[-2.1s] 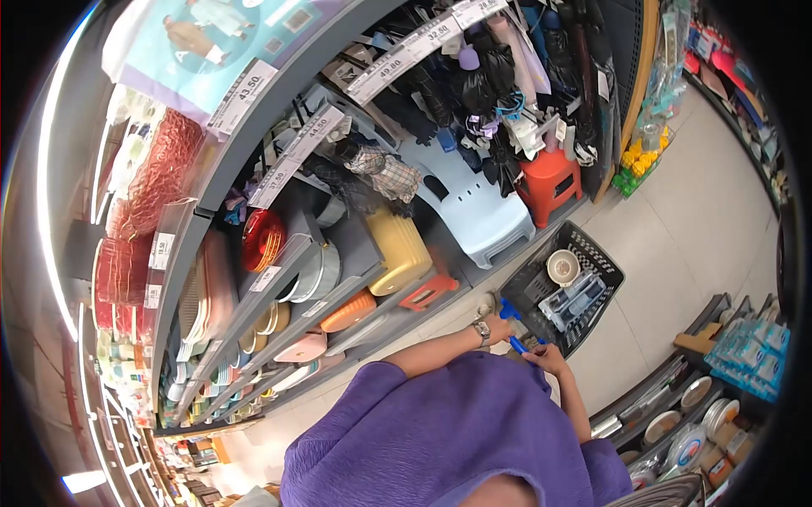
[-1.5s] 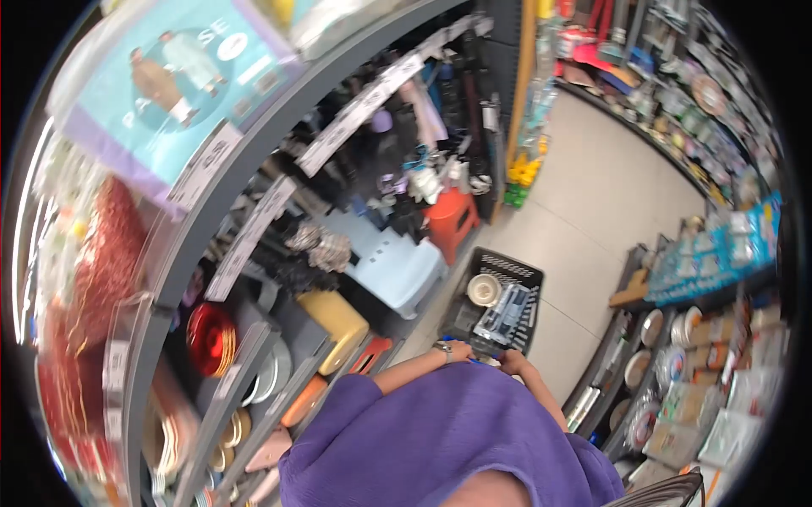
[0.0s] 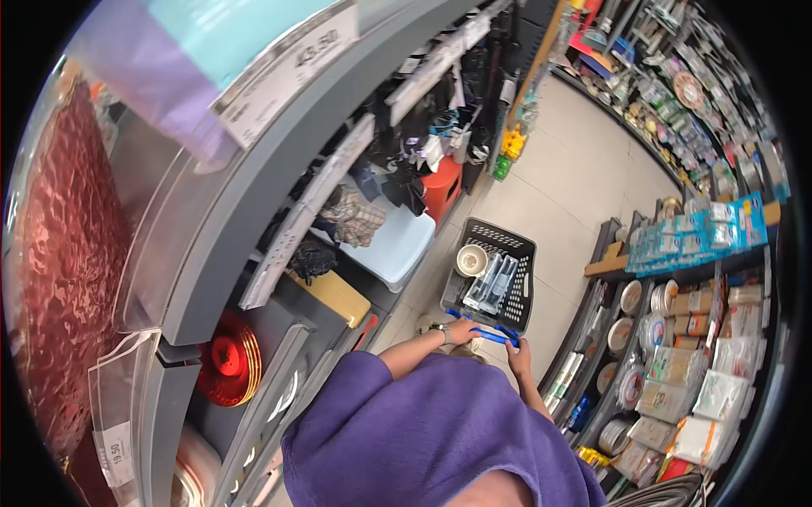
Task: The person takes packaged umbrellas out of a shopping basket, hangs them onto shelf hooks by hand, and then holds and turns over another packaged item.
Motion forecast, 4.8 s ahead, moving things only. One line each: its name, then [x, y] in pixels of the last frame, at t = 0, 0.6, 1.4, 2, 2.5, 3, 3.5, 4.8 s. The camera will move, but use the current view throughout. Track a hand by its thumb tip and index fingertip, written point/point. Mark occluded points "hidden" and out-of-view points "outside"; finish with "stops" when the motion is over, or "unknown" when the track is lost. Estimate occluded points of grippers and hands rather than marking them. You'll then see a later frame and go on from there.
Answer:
black shopping basket with blue handle: [490, 276] [500, 283] [516, 267] [503, 284] [504, 285] [502, 290] [499, 300] [495, 317]
left hand: [480, 337]/[480, 331] [479, 335]/[477, 326] [534, 250]/[525, 238] [504, 296]/[495, 287] [486, 337]/[469, 330] [468, 344]/[463, 328] [465, 353]/[456, 339] [458, 381]/[463, 369]
right hand: [507, 340]/[516, 337] [505, 351]/[513, 335] [566, 276]/[572, 258] [537, 321]/[542, 307] [505, 344]/[509, 338] [493, 353]/[503, 347] [482, 370]/[491, 363] [481, 391]/[484, 383]

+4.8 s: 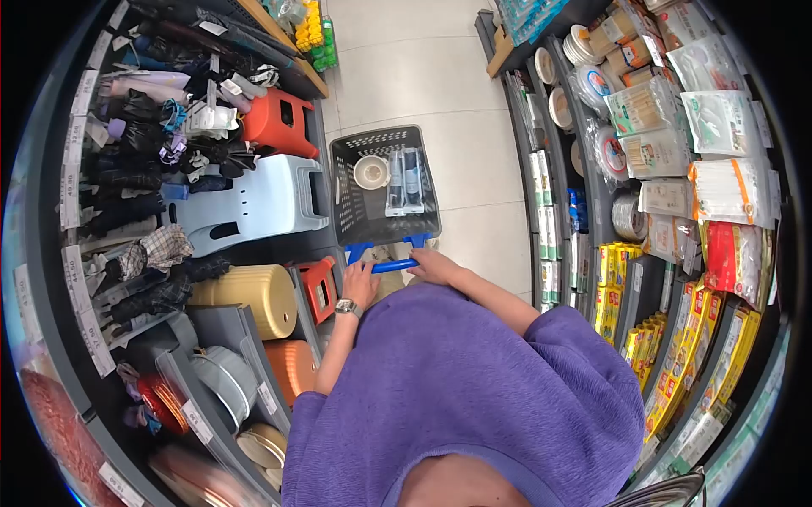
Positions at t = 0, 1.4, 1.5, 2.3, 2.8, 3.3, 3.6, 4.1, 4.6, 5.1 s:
folded umbrella in clear blue package: [412, 179] [412, 179] [412, 179] [417, 190] [409, 183] [396, 172] [393, 188] [399, 198] [283, 263] [202, 317]
left hand: [378, 277]/[373, 262] [380, 228]/[378, 232] [386, 225]/[384, 228] [395, 221]/[395, 225] [393, 218]/[394, 211] [384, 199]/[384, 191] [382, 220]/[388, 210] [364, 228]/[368, 221] [237, 301]/[236, 303] [151, 374]/[151, 372]
right hand: [410, 269]/[412, 257] [412, 216]/[413, 221] [411, 215]/[414, 219] [417, 216]/[416, 219] [410, 220]/[409, 221] [398, 198]/[399, 201] [402, 213]/[403, 216] [392, 219]/[402, 195] [253, 273]/[250, 267] [149, 341]/[152, 337]

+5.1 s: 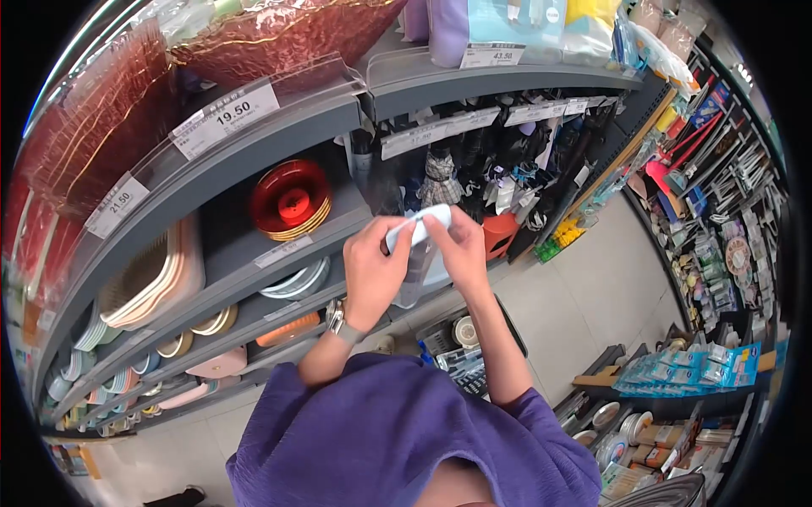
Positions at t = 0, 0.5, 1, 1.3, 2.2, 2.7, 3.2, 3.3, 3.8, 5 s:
folded umbrella in clear blue package: [414, 257] [411, 196] [406, 195] [406, 193] [377, 184] stops
left hand: [411, 227]/[407, 224] [395, 160]/[390, 155] [388, 155]/[385, 146] [391, 153]/[388, 144] [360, 163]/[345, 157] [463, 338]/[455, 337] [487, 350]/[481, 348] [480, 351]/[474, 350] [460, 345]/[454, 345] [459, 353]/[457, 350]
right hand: [429, 219]/[425, 219] [415, 155]/[411, 152] [416, 146]/[412, 137] [417, 144]/[413, 139] [418, 170]/[429, 158] [502, 390]/[501, 390] [488, 407]/[483, 406] [488, 393]/[484, 393] [474, 361]/[472, 363] [465, 365]/[464, 369]

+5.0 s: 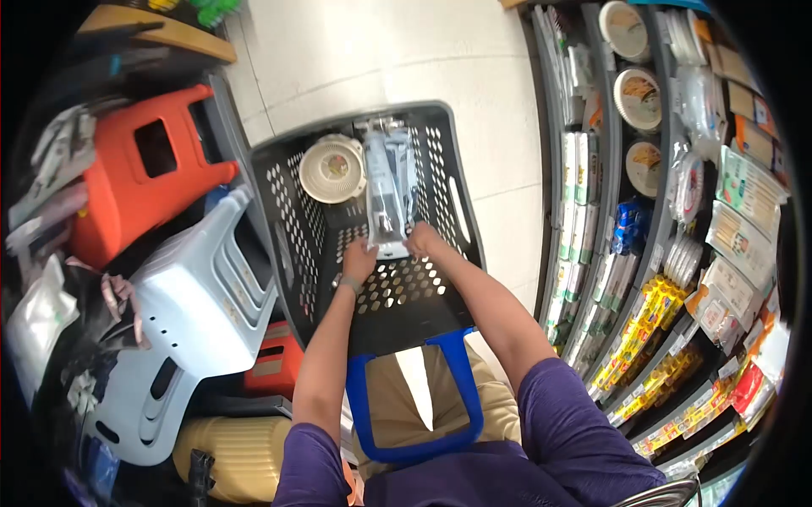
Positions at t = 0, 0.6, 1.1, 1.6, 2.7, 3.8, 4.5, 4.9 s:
folded umbrella in clear blue package: [384, 196] [429, 354] outside outside outside outside stops
left hand: [375, 246]/[369, 247] [428, 418]/[422, 400] outside unknown
right hand: [402, 242]/[409, 243] [454, 379]/[464, 386] outside unknown

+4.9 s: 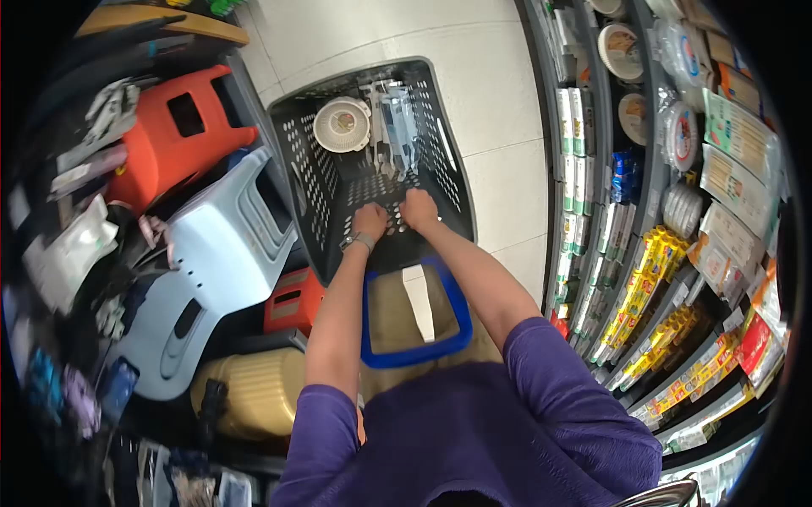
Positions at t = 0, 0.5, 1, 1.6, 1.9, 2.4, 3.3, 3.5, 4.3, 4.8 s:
folded umbrella in clear blue package: [400, 127] [400, 133] [396, 134] [427, 232] [435, 313] outside outside outside outside outside
left hand: [383, 208]/[380, 212] [372, 184]/[372, 189] [392, 199]/[385, 180] [400, 279]/[407, 264] [435, 395]/[446, 387] outside outside outside outside outside
right hand: [404, 202]/[409, 200] [404, 175]/[409, 173] [405, 185]/[411, 188] [432, 248]/[440, 264] [479, 344]/[486, 336] outside outside outside outside outside

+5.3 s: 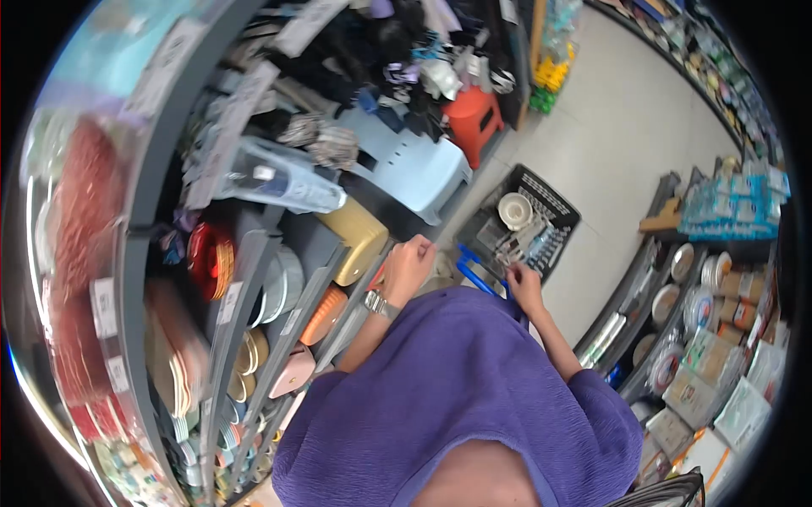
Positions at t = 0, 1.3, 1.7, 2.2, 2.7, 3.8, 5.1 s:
folded umbrella in clear blue package: [540, 243] [540, 243] [535, 246] [546, 227] [542, 249] [329, 230] [292, 194]
left hand: [435, 245]/[429, 249] [501, 248]/[497, 249] [500, 253]/[496, 254] [523, 249]/[525, 232] [519, 255]/[530, 250] [281, 227]/[277, 224] [210, 190]/[200, 185]
right hand: [509, 269]/[510, 268] [517, 264]/[518, 266] [515, 265]/[512, 266] [535, 241]/[536, 249] [543, 260]/[541, 273] [297, 202]/[294, 199] [234, 149]/[235, 139]

